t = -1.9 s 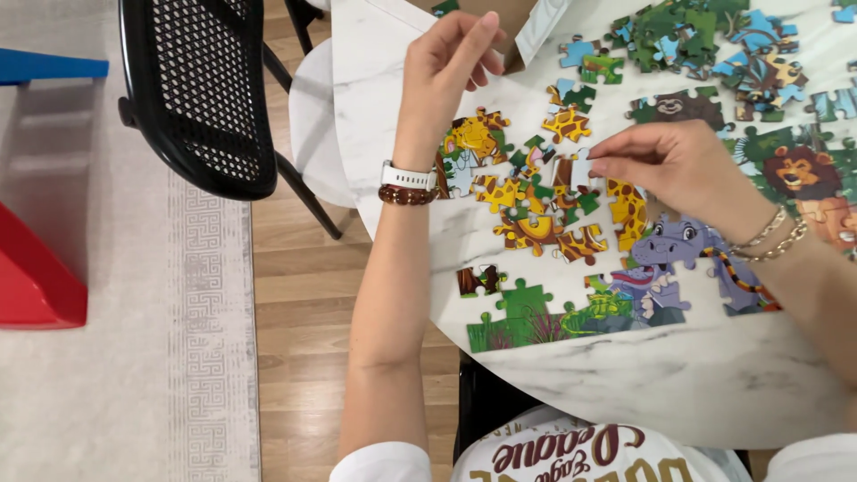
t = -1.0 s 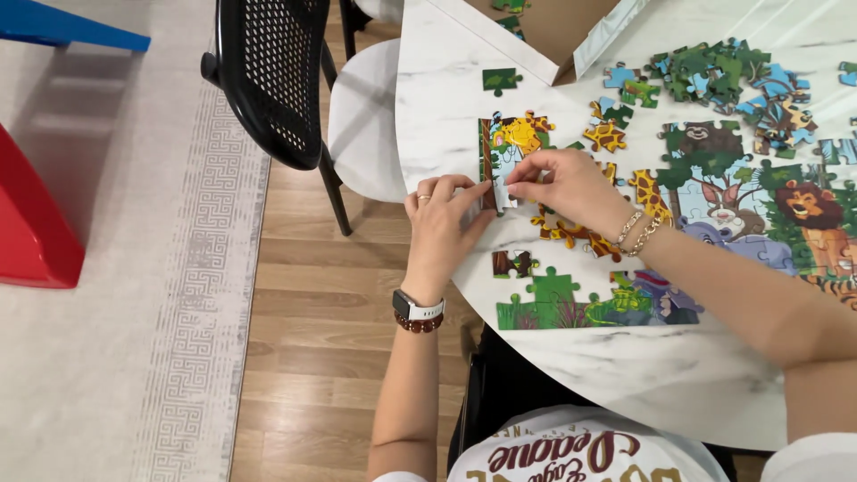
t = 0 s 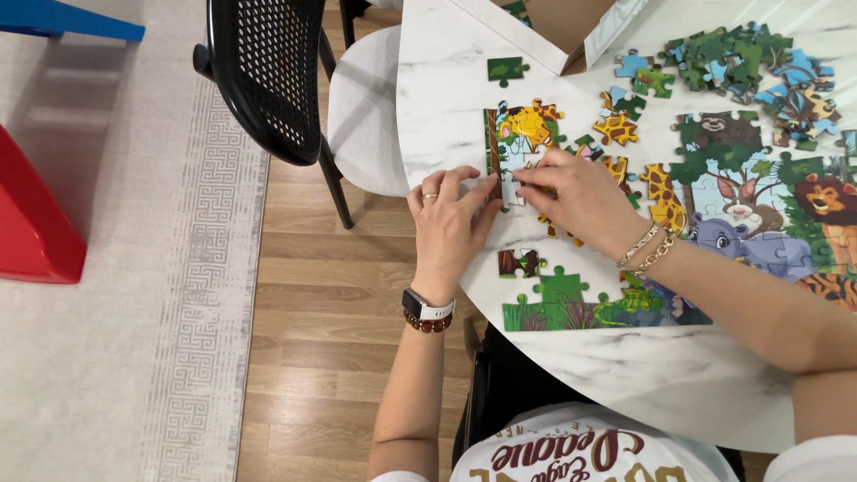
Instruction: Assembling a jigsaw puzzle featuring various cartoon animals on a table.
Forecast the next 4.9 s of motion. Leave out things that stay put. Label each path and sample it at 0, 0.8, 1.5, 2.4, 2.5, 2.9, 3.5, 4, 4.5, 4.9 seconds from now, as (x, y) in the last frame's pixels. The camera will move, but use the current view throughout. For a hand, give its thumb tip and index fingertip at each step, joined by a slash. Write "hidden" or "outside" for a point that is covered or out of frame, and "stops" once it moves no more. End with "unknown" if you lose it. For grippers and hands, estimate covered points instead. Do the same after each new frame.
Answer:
dark green foliage puzzle piece: hidden hidden (561, 217) (570, 271) (565, 272) (604, 247) (620, 218) (787, 56) (712, 64) hidden
left hand: (495, 203)/(493, 177) (485, 205)/(498, 184) (475, 211)/(492, 184) (615, 277)/(598, 259) (599, 266)/(590, 251) (577, 258)/(589, 245) (603, 228)/(605, 194) (526, 185)/(520, 154) (499, 182)/(493, 162) (481, 170)/(478, 160)
right hand: (522, 196)/(516, 178) (533, 208)/(514, 193) (545, 233)/(543, 204) (588, 191)/(571, 183) (614, 185)/(579, 187) (624, 250)/(591, 226) (636, 211)/(611, 182) (782, 63)/(781, 48) (726, 62)/(721, 53) (696, 10)/(694, 7)

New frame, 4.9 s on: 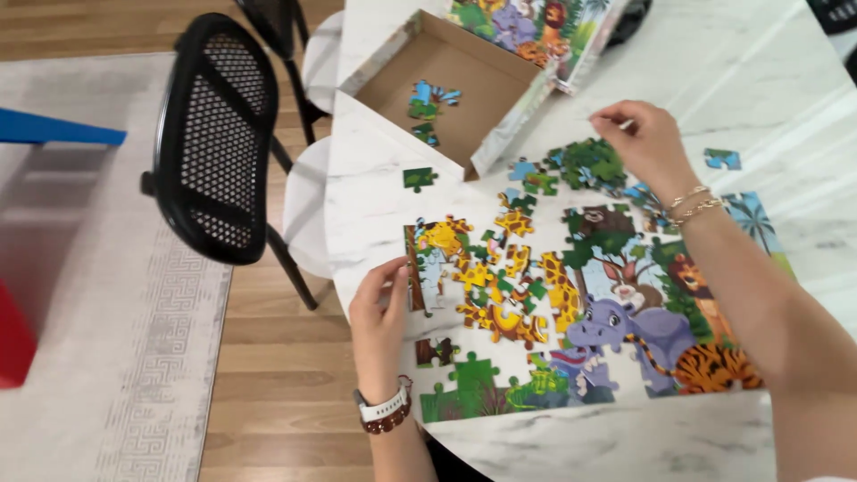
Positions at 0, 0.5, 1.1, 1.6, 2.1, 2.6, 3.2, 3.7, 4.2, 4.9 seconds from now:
blue puzzle piece with brown branches: (446, 96) (446, 96) (433, 95) (423, 138) (449, 339) (424, 362) (423, 347) stops
left hand: (403, 272)/(403, 260) (417, 268)/(421, 258) (409, 268)/(414, 257) (405, 268)/(412, 258) (405, 289)/(411, 278) (423, 317)/(421, 310) (423, 334)/(410, 305) (430, 347)/(414, 305) (423, 331)/(408, 311) (425, 333)/(413, 309)
right hand: (594, 125)/(593, 121) (457, 96)/(451, 85) (455, 97)/(462, 87) (465, 130)/(459, 121) (487, 295)/(477, 283) (456, 312)/(449, 300) (454, 306)/(449, 297) (451, 316)/(448, 305) (450, 327)/(453, 307) (448, 335)/(452, 308)

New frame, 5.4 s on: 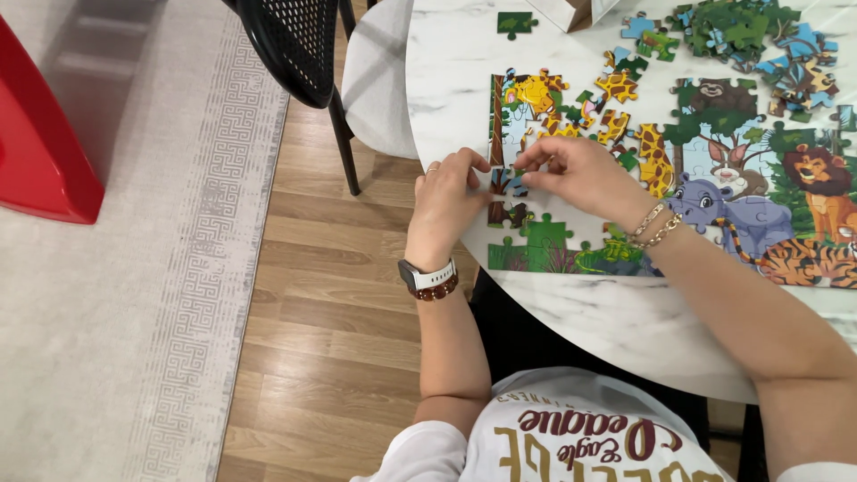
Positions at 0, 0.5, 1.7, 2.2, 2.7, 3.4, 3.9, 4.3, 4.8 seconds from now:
blue puzzle piece with brown branches: (508, 181) (510, 179) outside (841, 59) (845, 58) outside (856, 56) (587, 61) (507, 72)
left hand: (488, 197)/(480, 172) (488, 175)/(485, 171) (848, 199)/outside outside (845, 295)/outside (846, 300)/outside outside (644, 171)/(648, 147) (528, 137)/(526, 105)
right hand: (524, 182)/(520, 169) (531, 172)/(522, 167) outside (856, 50)/(853, 42) outside/(850, 46) outside outside (593, 65)/(585, 49) (512, 64)/(507, 53)

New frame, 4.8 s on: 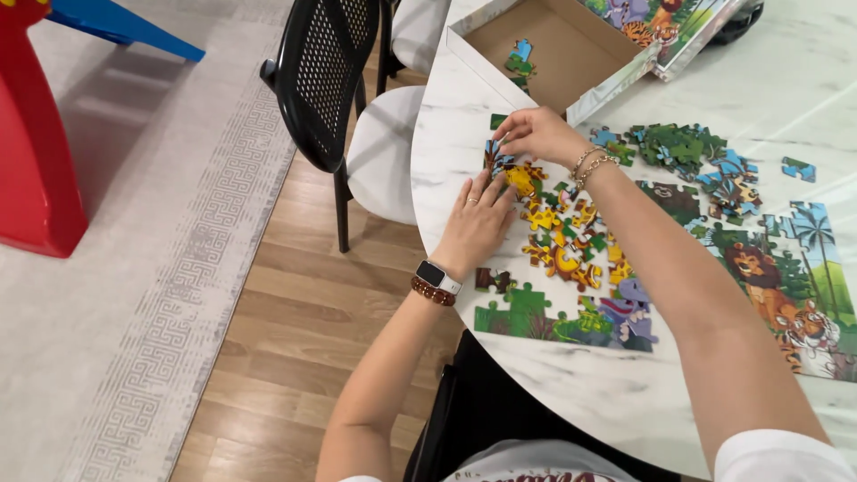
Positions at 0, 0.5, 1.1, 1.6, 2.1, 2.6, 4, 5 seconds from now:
blue sky puzzle piece: (522, 50) (522, 50) (522, 50) (522, 50) (519, 34) (577, 51) (746, 162) (750, 166)
left hand: (511, 214)/(511, 186) (511, 215)/(513, 186) (508, 196)/(506, 164) (499, 194)/(505, 183) (501, 186)/(505, 180) (511, 200)/(517, 192) (706, 315)/(741, 298) (722, 195)/(727, 165)
right hand: (503, 149)/(499, 138) (502, 159)/(499, 142) (531, 92)/(527, 82) (506, 57)/(533, 55) (516, 50)/(524, 37) (578, 58)/(563, 46) (729, 159)/(718, 146) (767, 186)/(772, 164)

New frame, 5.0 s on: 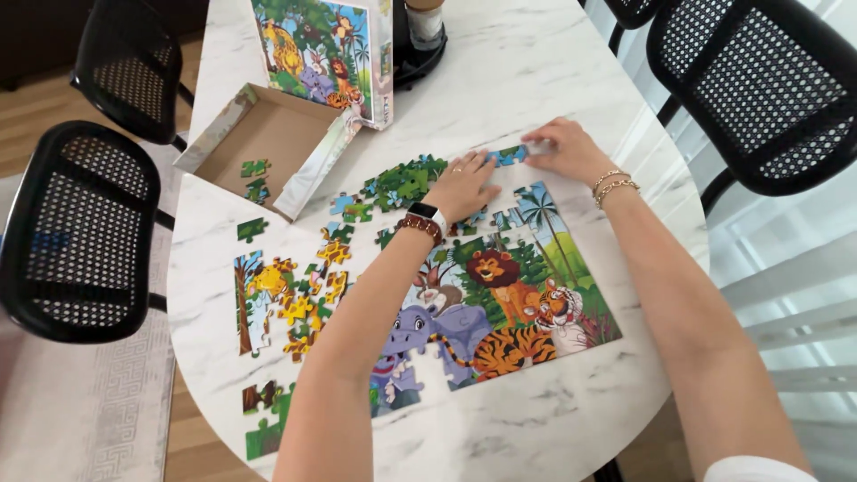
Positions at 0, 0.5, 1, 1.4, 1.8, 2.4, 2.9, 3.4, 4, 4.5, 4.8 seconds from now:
green grass puzzle piece: (254, 169) (254, 169) (254, 169) (254, 169) (254, 169) (254, 169) (254, 169) (261, 162) (231, 206) (304, 241) (304, 254)
left hand: (497, 187)/(493, 158) (512, 190)/(496, 154) (511, 185)/(499, 163) (499, 184)/(501, 160) (435, 169)/(427, 121) (315, 232)/(291, 201) (270, 212)/(252, 187) (216, 214)/(193, 189) (215, 216)/(204, 196) (250, 228)/(253, 219) (307, 263)/(315, 257)
right hand: (525, 164)/(522, 143) (522, 164)/(516, 145) (521, 167)/(516, 149) (526, 170)/(519, 151) (530, 141)/(532, 117) (355, 210)/(342, 171) (273, 164)/(273, 150) (284, 160)/(287, 150) (280, 200)/(276, 182) (340, 244)/(344, 232) (343, 254)/(349, 246)

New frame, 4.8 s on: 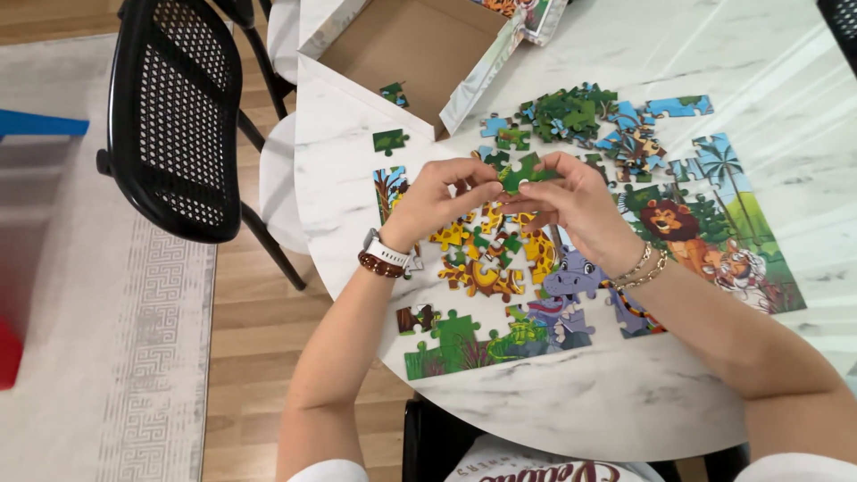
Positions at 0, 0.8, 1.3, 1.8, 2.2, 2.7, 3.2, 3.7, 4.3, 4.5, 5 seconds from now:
green grass puzzle piece: (524, 174) (500, 213) (459, 277) (451, 298) (450, 298) (449, 298) (479, 316) (495, 318) (492, 316) (478, 323) (478, 323)
left hand: (495, 188)/(496, 184) (495, 225)/(472, 226) (433, 313)/(424, 299) (445, 338)/(418, 302) (444, 339)/(424, 306) (444, 341)/(426, 309) (451, 343)/(439, 314) (485, 354)/(484, 332) (489, 364)/(475, 324) (443, 352)/(418, 313) (452, 359)/(418, 312)
right hand: (528, 185)/(531, 177) (514, 217)/(503, 182) (477, 285)/(462, 266) (469, 292)/(456, 278) (467, 296)/(457, 280) (466, 295)/(457, 280) (497, 307)/(485, 296) (503, 315)/(500, 300) (523, 339)/(504, 318) (510, 342)/(493, 312) (496, 318)/(488, 288)

